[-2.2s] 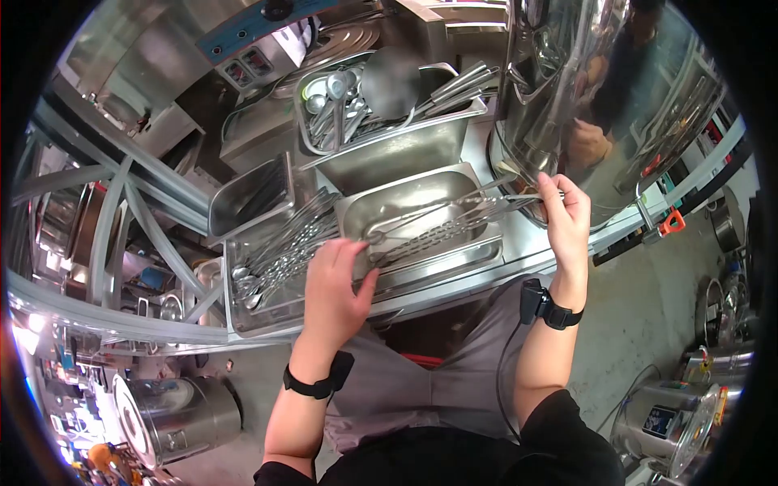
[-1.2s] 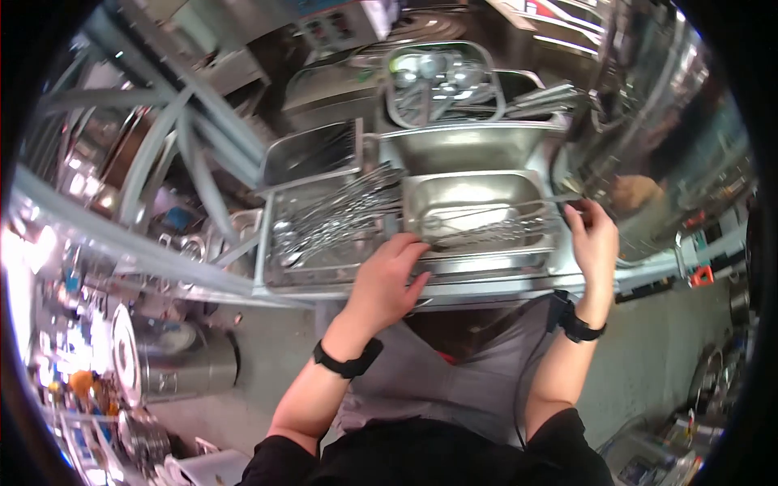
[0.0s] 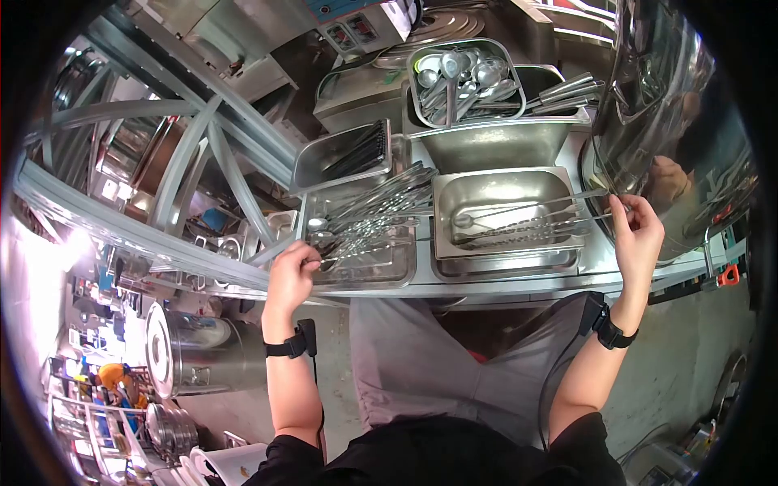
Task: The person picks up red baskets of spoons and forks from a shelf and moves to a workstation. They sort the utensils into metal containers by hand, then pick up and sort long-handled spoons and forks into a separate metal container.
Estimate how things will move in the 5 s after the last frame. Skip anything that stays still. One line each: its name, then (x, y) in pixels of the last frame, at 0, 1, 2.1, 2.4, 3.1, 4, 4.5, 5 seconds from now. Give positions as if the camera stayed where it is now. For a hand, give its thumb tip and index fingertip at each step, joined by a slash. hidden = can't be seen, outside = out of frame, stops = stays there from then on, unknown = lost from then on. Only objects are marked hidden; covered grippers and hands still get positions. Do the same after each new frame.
long twisted-handle bar spoon: (362, 250) (517, 229) (541, 223) (549, 221) (546, 226) (534, 226) stops
long twisted-handle bar spoon: hidden hidden hidden hidden hidden (370, 246) (365, 225) (352, 234)
left hand: (314, 264)/(315, 260) (429, 253)/(431, 237) (459, 285)/(463, 250) (459, 285)/(463, 251) (460, 285)/(464, 250) (381, 257)/(381, 240) (352, 227)/(350, 226) (337, 228)/(327, 220)
right hand: (615, 198)/(620, 202) (603, 214)/(598, 207) (606, 198)/(601, 197) (639, 196)/(632, 194) (627, 199)/(619, 201) (619, 198)/(621, 201) (617, 199)/(620, 205) (602, 201)/(606, 203)

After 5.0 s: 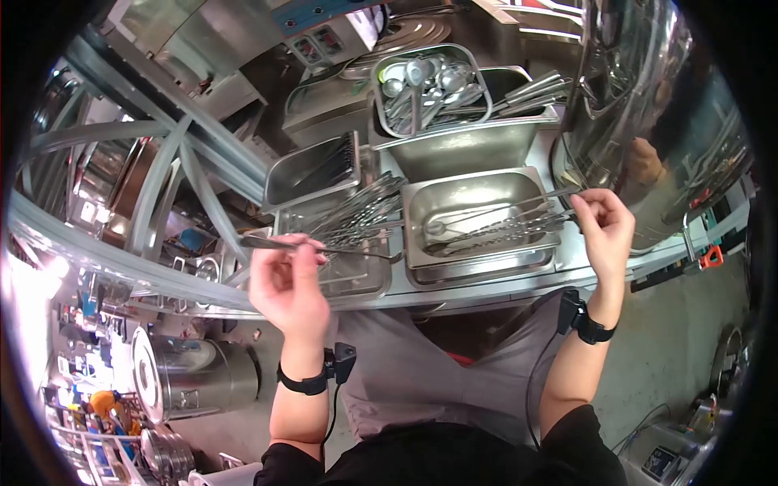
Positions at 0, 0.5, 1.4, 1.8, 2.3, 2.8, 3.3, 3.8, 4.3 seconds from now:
long twisted-handle bar spoon: (323, 250) (502, 240) (499, 236) (497, 238) (497, 238) (497, 238) (497, 238) hidden hidden
long twisted-handle bar spoon: hidden hidden hidden hidden (343, 249) (343, 251) (458, 218) (519, 215) (502, 222)
left hand: (306, 247)/(296, 239) (505, 263)/(519, 245) (326, 284)/(322, 272) (315, 284)/(308, 275) (351, 269)/(344, 248) (343, 276)/(341, 260) (399, 265)/(409, 227) (480, 270)/(499, 234) (326, 280)/(319, 270)
right hand: (574, 198)/(578, 199) (547, 257)/(549, 269) (548, 231)/(559, 241) (549, 223)/(558, 231) (553, 222)/(561, 226) (552, 220)/(561, 225) (559, 208)/(555, 215) (605, 192)/(596, 210) (560, 210)/(576, 234)

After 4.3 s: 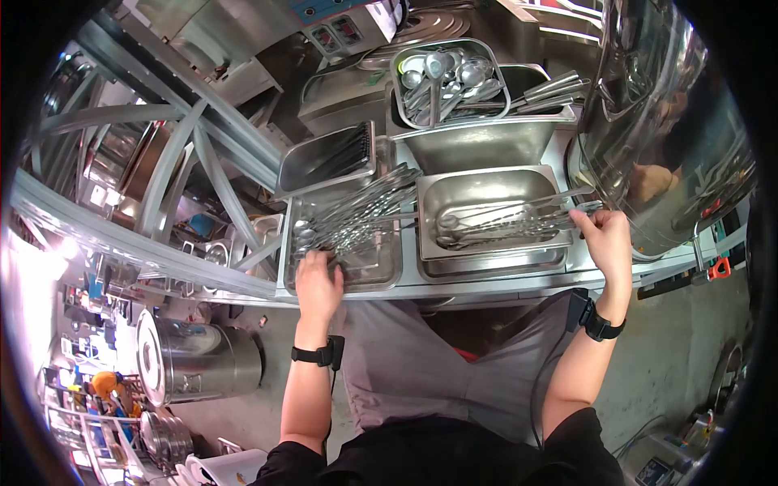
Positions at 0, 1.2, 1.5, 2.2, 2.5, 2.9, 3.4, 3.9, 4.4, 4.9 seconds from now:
long twisted-handle bar spoon: hidden (368, 232) (496, 240) (539, 226) (521, 224) hidden hidden hidden hidden hidden
long twisted-handle bar spoon: hidden hidden hidden hidden hidden hidden (356, 229) (360, 217) (371, 206) (510, 226)
left hand: (336, 268)/(330, 258) (364, 261)/(371, 247) (444, 274)/(463, 260) (382, 265)/(379, 246) (348, 272)/(342, 257) (344, 268)/(339, 255) (339, 259)/(335, 249) (384, 248)/(381, 224) (386, 238)/(391, 192) (529, 266)/(549, 227)
right hand: (574, 210)/(588, 235) (569, 213)/(578, 223) (546, 269)/(549, 214) (631, 198)/(619, 206) (592, 199)/(594, 205) (586, 199)/(613, 192) (608, 188)/(625, 188) (609, 190)/(619, 185) (577, 212)/(580, 200) (618, 203)/(605, 215)

